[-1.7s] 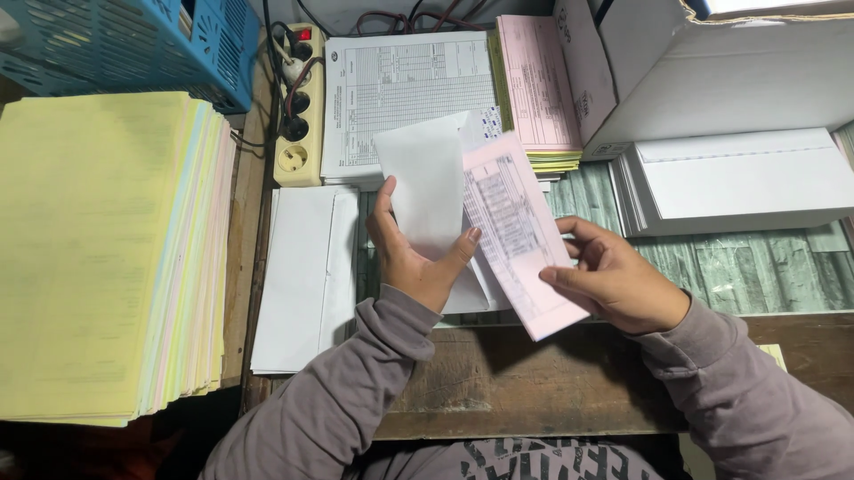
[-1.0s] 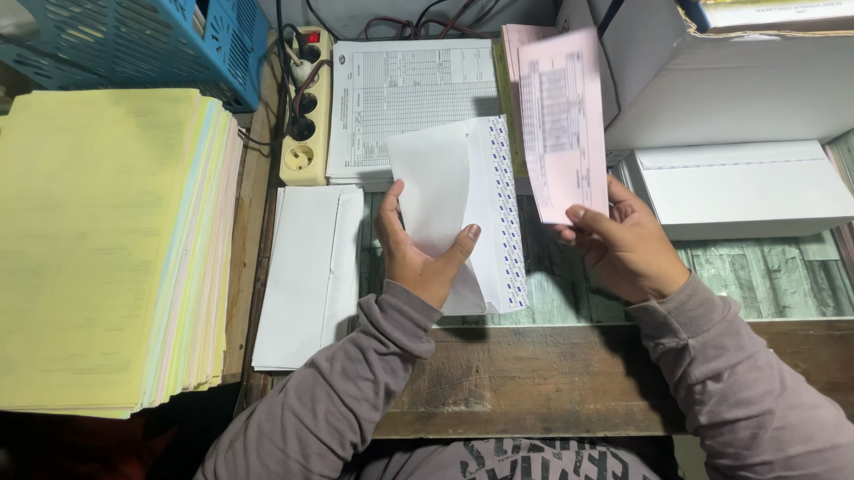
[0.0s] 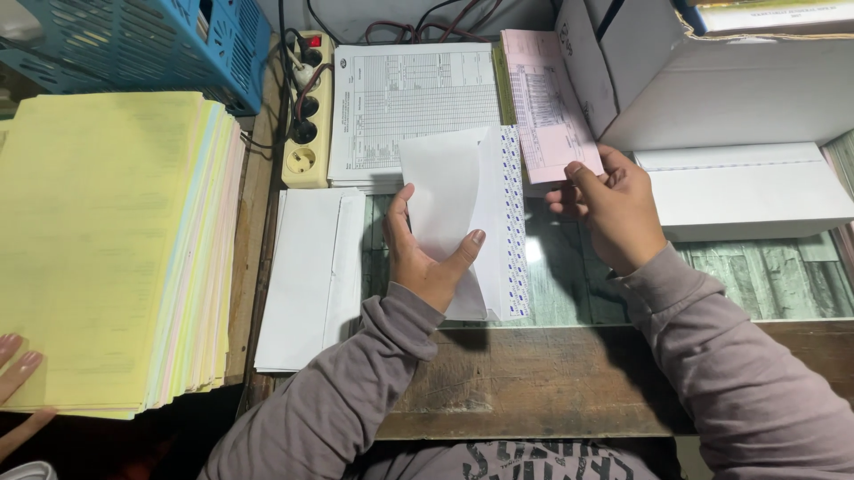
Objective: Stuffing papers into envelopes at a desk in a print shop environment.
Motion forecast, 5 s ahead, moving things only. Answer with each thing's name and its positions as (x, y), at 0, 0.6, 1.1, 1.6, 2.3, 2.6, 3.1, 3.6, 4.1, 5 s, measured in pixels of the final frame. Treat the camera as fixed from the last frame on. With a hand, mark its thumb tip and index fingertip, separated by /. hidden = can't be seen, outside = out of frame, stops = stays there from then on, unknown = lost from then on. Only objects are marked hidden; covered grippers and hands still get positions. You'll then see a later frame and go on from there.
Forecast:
white envelope: (463, 219) (462, 219) (465, 221) (466, 217) (457, 214) (444, 220) (363, 202) (321, 269) (339, 267) (329, 266)
folded pink form: (555, 113) (555, 83) (538, 89) stops
left hand: (485, 233)/(412, 185) (484, 236)/(412, 185) (487, 237)/(416, 185) (488, 238)/(406, 184) (487, 235)/(441, 220) (500, 261)/(438, 211) (418, 253)/(368, 209) (356, 297)/(289, 246) (381, 290)/(289, 231) (363, 283)/(275, 231)
right hand: (570, 166)/(570, 154) (571, 149)/(556, 103) (564, 151)/(553, 125) (548, 162)/(541, 148) (517, 211)/(509, 225) (505, 239)/(473, 209) (503, 230)/(482, 180) (476, 250)/(452, 217) (475, 255)/(452, 225) (473, 254)/(452, 228)

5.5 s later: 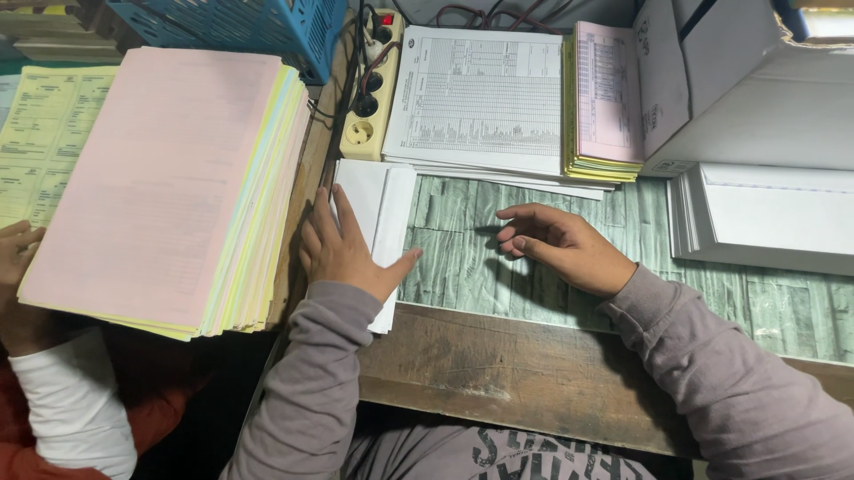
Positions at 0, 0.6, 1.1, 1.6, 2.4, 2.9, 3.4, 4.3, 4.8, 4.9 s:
white envelope: (787, 208) (787, 208) (787, 208) (787, 208) (822, 213) (616, 223) (558, 231) stops
left hand: (416, 254)/(333, 189) (368, 335)/(357, 231) (543, 320)/(526, 310) (554, 322)/(527, 325) (553, 320)/(526, 323) (560, 331)/(519, 185) (559, 303)/(496, 183) (554, 291)/(481, 173) (559, 296)/(494, 202) (562, 292)/(503, 210)
right hand: (515, 243)/(497, 217) (517, 241)/(498, 216) (530, 239)/(511, 214) (752, 210)/(759, 204) (781, 202)/(790, 187) (635, 287)/(663, 208) (571, 306)/(561, 284) (588, 293)/(565, 264) (563, 276)/(562, 262) (564, 273)/(566, 267)

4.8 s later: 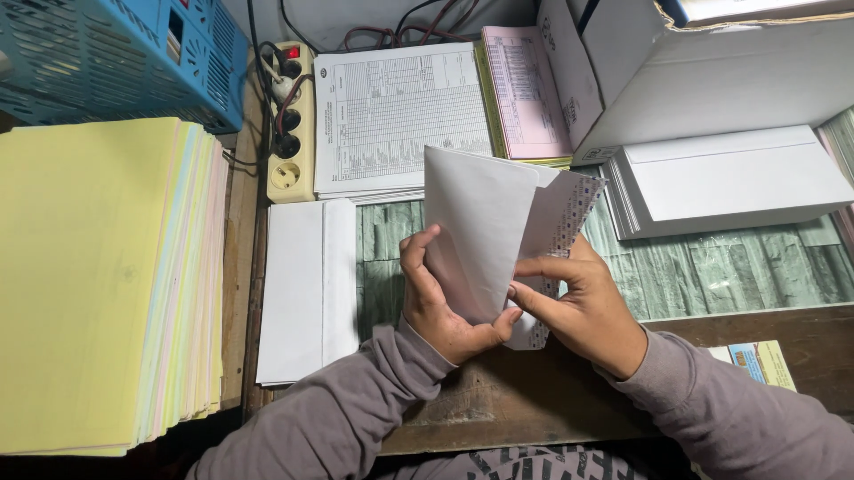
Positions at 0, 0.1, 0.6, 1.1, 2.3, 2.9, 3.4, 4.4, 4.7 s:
white envelope: (496, 240) (497, 241) (459, 220) (445, 231) (457, 234) (460, 234) (457, 239) (468, 251) (459, 245)
folded pink form: hidden hidden (533, 209) (538, 184) (525, 101) (525, 88) stops
left hand: (515, 309)/(432, 228) (518, 304)/(443, 234) (502, 274)/(416, 219) (442, 241)/(407, 214) (456, 243)/(423, 217) (455, 244)/(425, 220) (447, 252)/(431, 224) (450, 257)/(439, 213) (485, 268)/(437, 205)
right hand: (515, 287)/(512, 273) (516, 283)/(517, 276) (579, 219)/(565, 227) (561, 202)/(573, 148) (556, 170)/(554, 159) (566, 157)/(555, 160) (529, 211)/(519, 192) (524, 224)/(504, 231) (520, 259)/(489, 240)

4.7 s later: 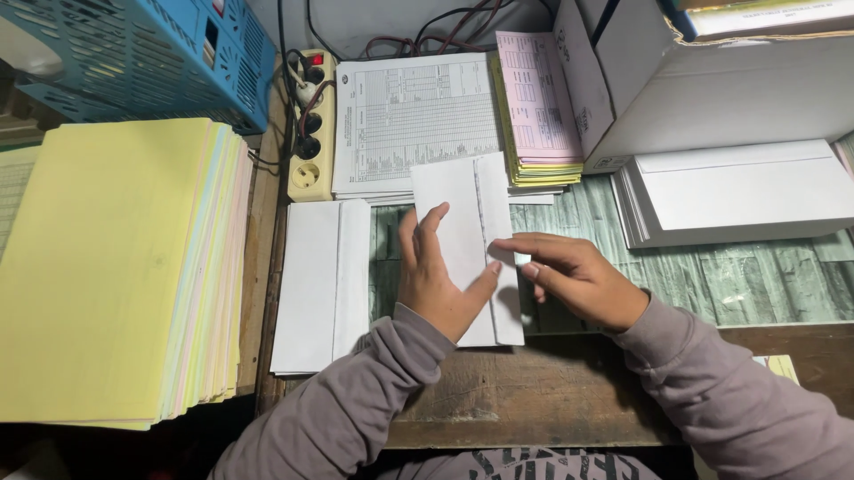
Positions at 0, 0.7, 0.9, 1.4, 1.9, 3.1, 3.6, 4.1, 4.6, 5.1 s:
white envelope: (467, 248) (317, 253) (326, 279) (317, 288) stops
white envelope: (745, 184) (745, 184) (745, 184) (745, 184) (745, 184) (614, 229) (531, 269) (520, 277) (507, 263) (492, 251)
folded pink form: hidden hidden hidden hidden hidden hidden hidden hidden (523, 281) (556, 254)
left hand: (492, 272)/(447, 209) (363, 286)/(302, 225) (363, 301)/(317, 249) (435, 309)/(394, 237) (555, 362)/(574, 297) (547, 336)/(491, 220) (546, 339)/(485, 218) (543, 336)/(488, 230) (534, 330)/(442, 219) (536, 298)/(422, 221)
right hand: (526, 264)/(496, 244) (505, 310)/(476, 268) (502, 302)/(476, 261) (517, 279)/(501, 266) (721, 201)/(707, 188) (614, 285)/(636, 224) (558, 339)/(555, 309) (572, 349)/(542, 343) (569, 309)/(552, 303) (548, 287)/(556, 287)

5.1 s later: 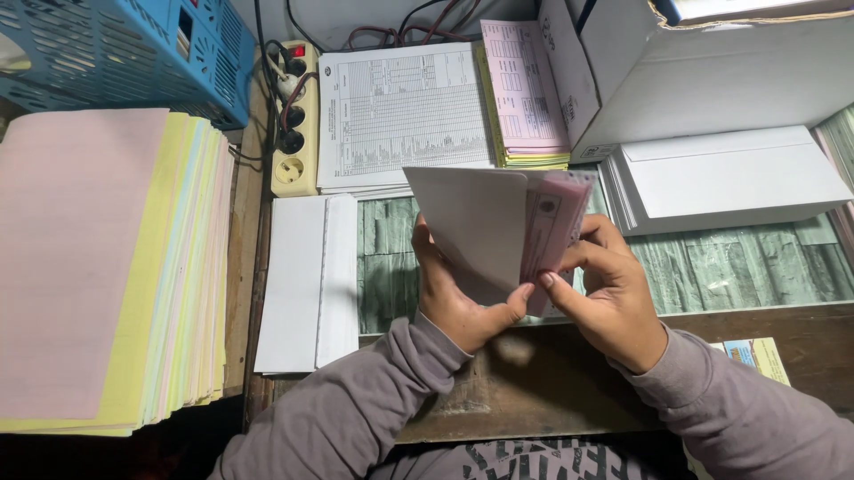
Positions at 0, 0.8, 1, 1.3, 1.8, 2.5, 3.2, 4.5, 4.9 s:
white envelope: (487, 237) (459, 228) (459, 229) (466, 230) (471, 233) (469, 230) (471, 234) (501, 238) (497, 241)
folded pink form: (552, 237) (526, 151) (509, 138) (523, 102) (520, 92) (527, 83) stops
left hand: (531, 284)/(415, 210) (453, 231)/(387, 199) (453, 234)/(390, 198) (456, 231)/(393, 194) (459, 234)/(401, 191) (458, 233)/(401, 192) (453, 235)/(407, 194) (469, 244)/(432, 199) (473, 243)/(450, 225)
right hand: (543, 274)/(550, 273) (558, 173)/(581, 123) (539, 204)/(559, 147) (560, 178)/(562, 149) (555, 167)/(557, 139) (549, 173)/(542, 158) (467, 129)/(464, 110) (569, 216)/(568, 206) (554, 228)/(559, 231)

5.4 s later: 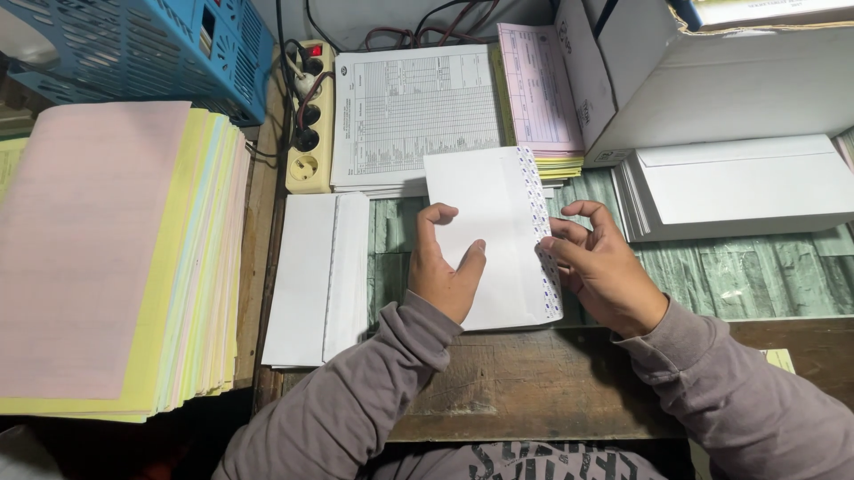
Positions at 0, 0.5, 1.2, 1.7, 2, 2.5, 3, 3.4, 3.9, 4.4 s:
white envelope: (492, 239) (500, 248) (503, 258) (489, 251) (476, 243) (316, 273) stops
white envelope: (747, 179) (747, 179) (747, 179) (747, 179) (747, 179) (747, 179) (747, 179) (747, 179) (751, 178) (620, 197)
left hand: (475, 245)/(451, 216) (482, 254)/(445, 200) (490, 259)/(466, 222) (494, 254)/(471, 227) (506, 288)/(465, 217) (358, 292)/(308, 250) (372, 293)/(323, 244) (534, 330)/(558, 305) (539, 327)/(558, 309) (542, 311)/(505, 221)
right hand: (547, 242)/(567, 214) (535, 237)/(554, 253) (545, 238)/(561, 224) (545, 240)/(517, 239) (526, 290)/(499, 238) (517, 299)/(488, 235) (519, 269)/(502, 253) (682, 184)/(695, 182) (687, 185)/(690, 163) (663, 223)/(692, 201)

